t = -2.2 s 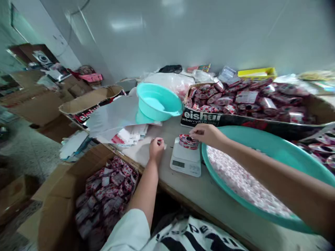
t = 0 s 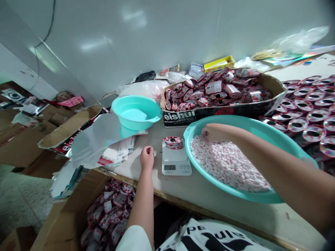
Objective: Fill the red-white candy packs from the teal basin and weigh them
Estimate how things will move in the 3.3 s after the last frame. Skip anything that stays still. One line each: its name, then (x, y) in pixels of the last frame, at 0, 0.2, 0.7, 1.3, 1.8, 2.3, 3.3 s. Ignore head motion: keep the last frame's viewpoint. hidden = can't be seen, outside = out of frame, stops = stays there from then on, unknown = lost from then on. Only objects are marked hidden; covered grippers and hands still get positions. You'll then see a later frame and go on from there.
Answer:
handful of pink-white candies: hidden (202, 134) (189, 133) (184, 137) (194, 126) (200, 139) (198, 135)

